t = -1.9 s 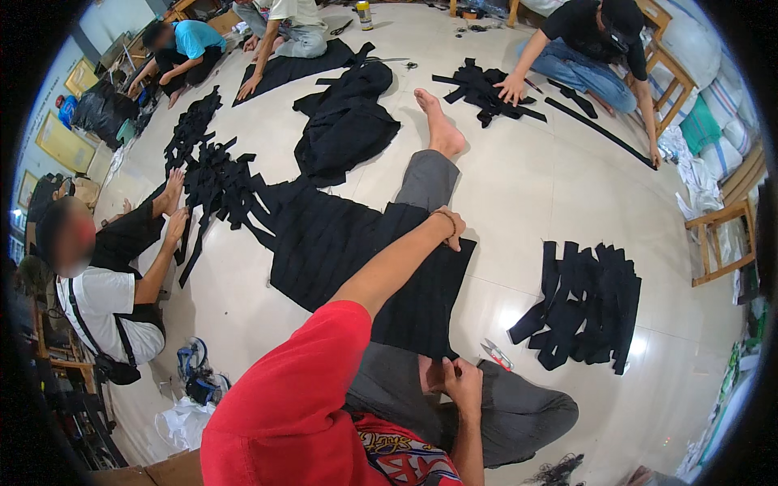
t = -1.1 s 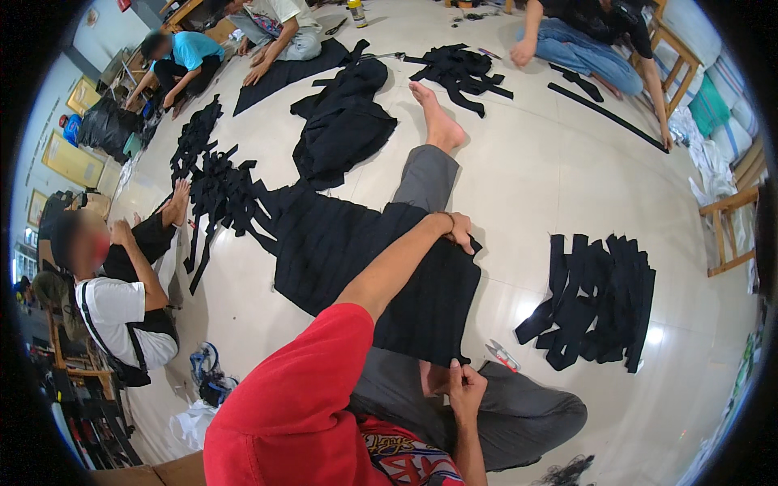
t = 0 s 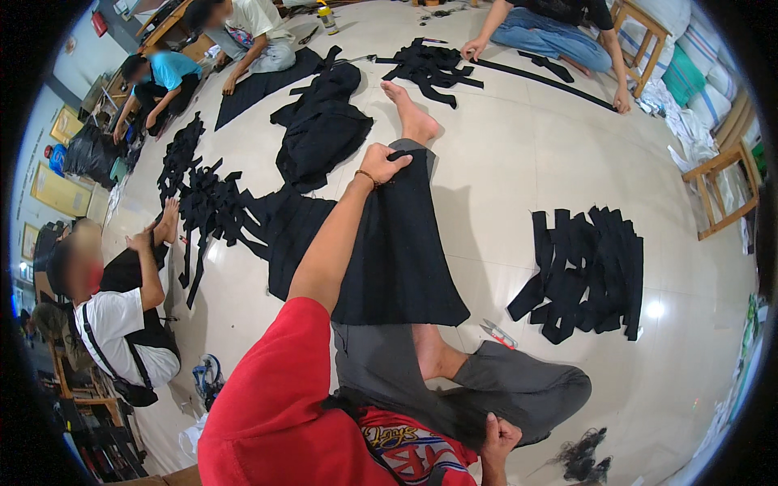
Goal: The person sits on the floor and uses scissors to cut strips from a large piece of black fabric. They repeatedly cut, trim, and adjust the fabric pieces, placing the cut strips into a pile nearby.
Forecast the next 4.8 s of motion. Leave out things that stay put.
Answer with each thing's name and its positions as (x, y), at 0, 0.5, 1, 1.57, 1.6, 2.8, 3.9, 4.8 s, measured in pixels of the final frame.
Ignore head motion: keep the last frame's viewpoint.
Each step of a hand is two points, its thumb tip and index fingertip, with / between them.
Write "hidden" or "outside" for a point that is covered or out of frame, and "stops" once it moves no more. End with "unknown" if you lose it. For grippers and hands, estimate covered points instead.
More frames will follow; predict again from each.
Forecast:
large black fabric piece: (371, 253) (370, 252) (370, 260) (372, 254) (373, 254) (363, 240) (358, 221) (365, 231)
left hand: (410, 159)/(397, 166) (429, 171)/(421, 169) (438, 201)/(418, 192) (438, 171)/(425, 170) (436, 169)/(424, 169) (368, 122)/(357, 136) (365, 113)/(352, 127) (364, 109)/(354, 119)
right hand: (491, 416)/(497, 436) (494, 362)/(492, 369) (495, 348)/(502, 343) (493, 301)/(484, 305) (490, 305)/(485, 308) (482, 410)/(490, 432) (467, 310)/(513, 272) (457, 291)/(461, 305)

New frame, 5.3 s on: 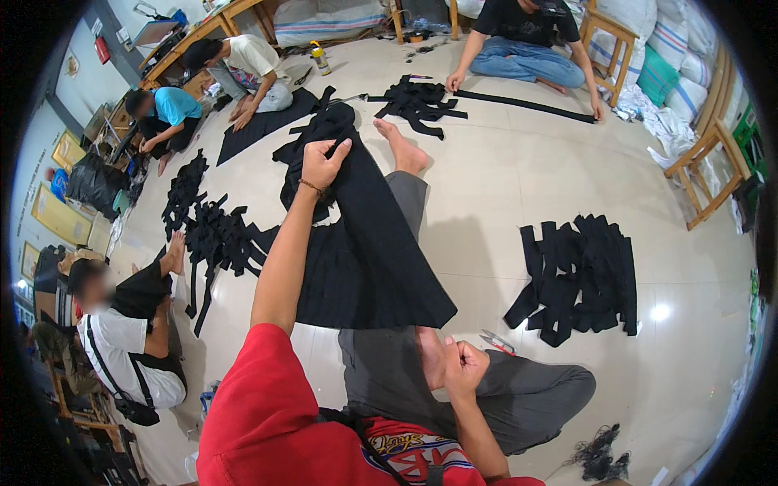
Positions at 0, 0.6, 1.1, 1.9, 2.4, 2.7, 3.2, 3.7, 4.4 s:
large black fabric piece: (362, 255) (358, 255) (349, 251) (334, 242) (329, 239) (336, 241) (365, 233) (399, 231) (405, 262)
thin black thread: hidden hidden hidden hidden hidden hidden (501, 318) (531, 342) (616, 403)
left hand: (349, 143)/(341, 156) (335, 138)/(331, 152) (322, 130)/(319, 147) (302, 122)/(297, 140) (297, 121)/(292, 139) (307, 122)/(300, 140) (381, 141)/(364, 149) (403, 144)/(393, 152) (468, 205)/(464, 203)
right hand: (449, 339)/(459, 365) (475, 390)/(487, 412) (491, 414)/(503, 434) (508, 430)/(523, 447) (515, 437)/(526, 454) (522, 428)/(533, 447) (537, 370)/(538, 369) (596, 387)/(598, 378) (614, 423)/(623, 406)

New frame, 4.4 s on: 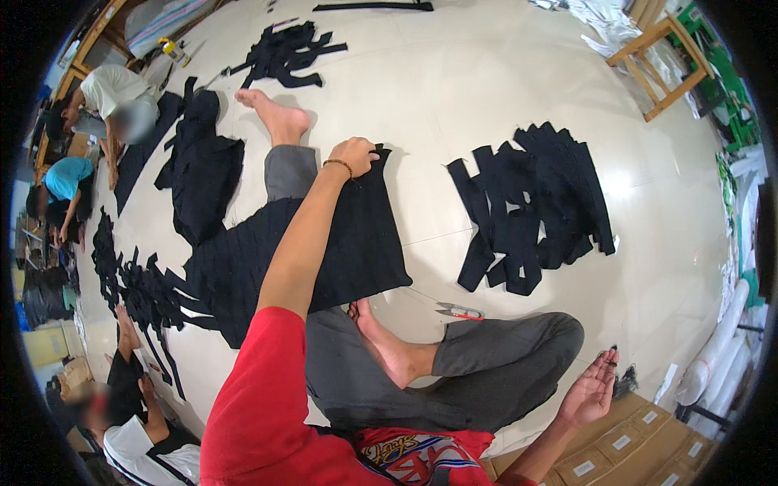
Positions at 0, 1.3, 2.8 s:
large black fabric piece: (326, 249) (299, 261) (321, 258)
left hand: (375, 155)/(370, 153) (404, 231)/(374, 199) (344, 143)/(334, 143)
right hand: (612, 376)/(620, 354) (429, 352)/(435, 348) (419, 301)/(435, 325)

